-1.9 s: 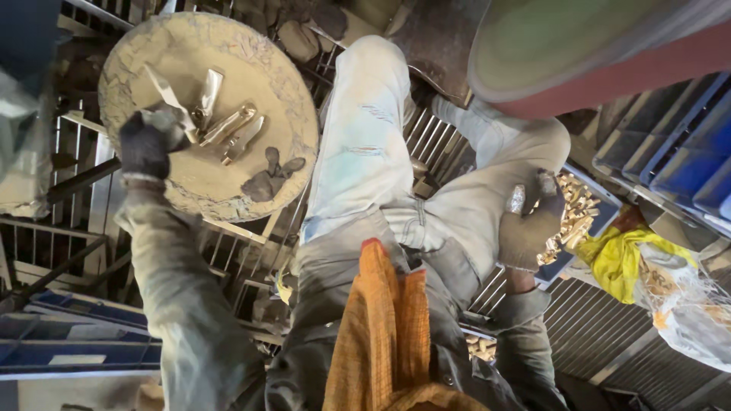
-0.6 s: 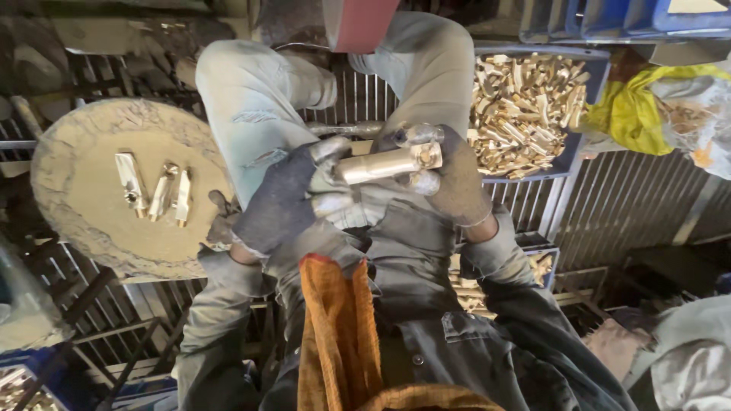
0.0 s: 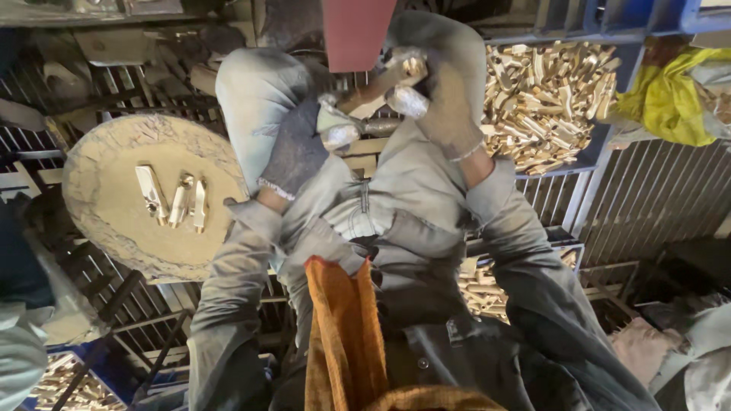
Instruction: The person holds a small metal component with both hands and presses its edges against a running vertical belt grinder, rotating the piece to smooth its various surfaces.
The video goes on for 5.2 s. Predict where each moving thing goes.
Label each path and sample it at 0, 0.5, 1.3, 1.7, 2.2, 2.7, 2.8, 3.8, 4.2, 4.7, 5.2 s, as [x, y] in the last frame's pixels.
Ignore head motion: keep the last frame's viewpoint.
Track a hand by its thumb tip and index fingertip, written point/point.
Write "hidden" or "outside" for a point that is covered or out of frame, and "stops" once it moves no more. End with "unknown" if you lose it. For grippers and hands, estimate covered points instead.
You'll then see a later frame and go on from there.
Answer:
brass faucet body: [380, 85] [378, 69] [413, 120] [384, 160] [361, 186] [371, 151] [369, 138] [367, 70] [367, 68] [373, 178] [372, 131]
left hand: [350, 129]/[341, 112] [350, 105]/[346, 94] [378, 167]/[369, 127] [329, 180]/[336, 154] [306, 186]/[305, 171] [331, 177]/[317, 145] [328, 162]/[317, 132] [319, 87]/[320, 82] [319, 84]/[323, 80] [319, 191]/[314, 152] [325, 143]/[314, 131]
right hand: [391, 92]/[403, 53] [386, 61]/[398, 31] [420, 131]/[417, 91] [390, 157]/[379, 148] [376, 215]/[372, 171] [388, 168]/[399, 121] [384, 153]/[395, 111] [374, 64]/[380, 57] [374, 61]/[379, 53] [396, 199]/[400, 146] [388, 146]/[394, 108]

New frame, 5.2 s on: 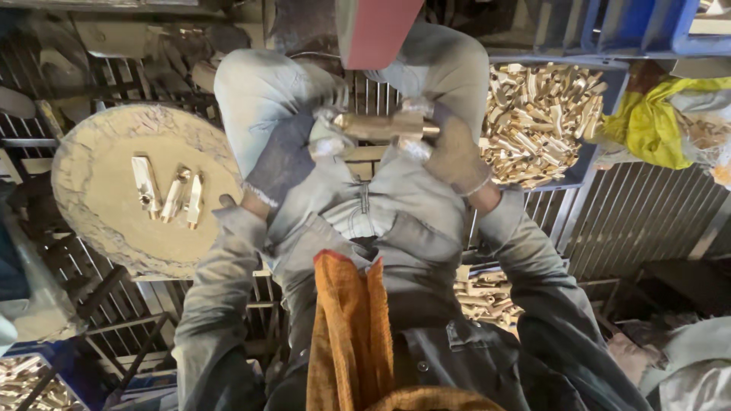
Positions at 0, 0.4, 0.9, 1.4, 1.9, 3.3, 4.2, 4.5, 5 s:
brass faucet body: [384, 126] [389, 80] [381, 76] [372, 75] [371, 74] [363, 137] [368, 101] [373, 109] [365, 192]
left hand: [337, 137]/[326, 125] [339, 88]/[332, 78] [333, 82]/[331, 76] [329, 83]/[336, 77] [338, 84]/[337, 81] [342, 136]/[350, 108] [349, 95]/[359, 75] [353, 113]/[368, 93] [360, 192]/[375, 161]
right hand: [400, 140]/[408, 104] [396, 90]/[410, 54] [387, 80]/[399, 48] [382, 70]/[394, 44] [389, 73]/[398, 51] [359, 173]/[357, 152] [367, 92]/[357, 86] [369, 140]/[360, 113] [385, 228]/[367, 200]

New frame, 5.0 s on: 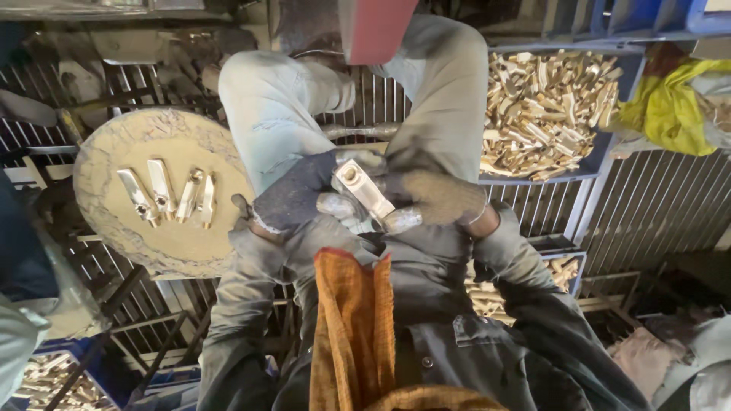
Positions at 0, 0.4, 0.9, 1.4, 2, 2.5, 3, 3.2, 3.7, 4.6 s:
brass faucet body: [365, 192] [364, 183] [362, 115] [364, 97] [363, 99] [384, 162] [381, 188] [366, 175] [373, 173] [382, 91]
left hand: [360, 192]/[375, 161] [370, 210]/[370, 162] [362, 132]/[357, 97] [357, 101]/[354, 86] [349, 92]/[350, 84] [351, 164]/[336, 118] [329, 176]/[336, 171] [315, 184]/[315, 159] [346, 187]/[347, 149] [346, 80]/[361, 73]
right hand: [387, 228]/[369, 200] [366, 198]/[360, 164] [355, 156]/[356, 133] [350, 135]/[356, 116] [353, 130]/[362, 122] [386, 170]/[374, 146] [376, 186]/[351, 158] [402, 206]/[385, 166] [400, 201]/[408, 163] [375, 105]/[404, 112]

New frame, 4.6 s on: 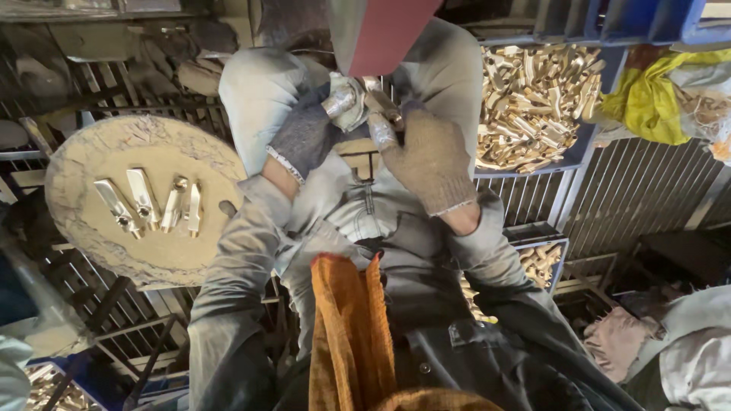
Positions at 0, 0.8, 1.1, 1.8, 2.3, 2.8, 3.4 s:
brass faucet body: [380, 103] [371, 96] [373, 98] [367, 97] [371, 94] [368, 186] [406, 177]
left hand: [341, 91]/[356, 80] [342, 88]/[351, 75] [345, 125]/[347, 88] [346, 132]/[338, 105] [359, 128]/[347, 101] [345, 203]/[341, 170] [361, 213]/[369, 194]
right hand: [375, 121]/[403, 125] [368, 126]/[393, 118] [367, 133]/[396, 129] [373, 137]/[389, 124] [376, 126]/[395, 111] [399, 215]/[409, 175] [441, 208]/[456, 179]

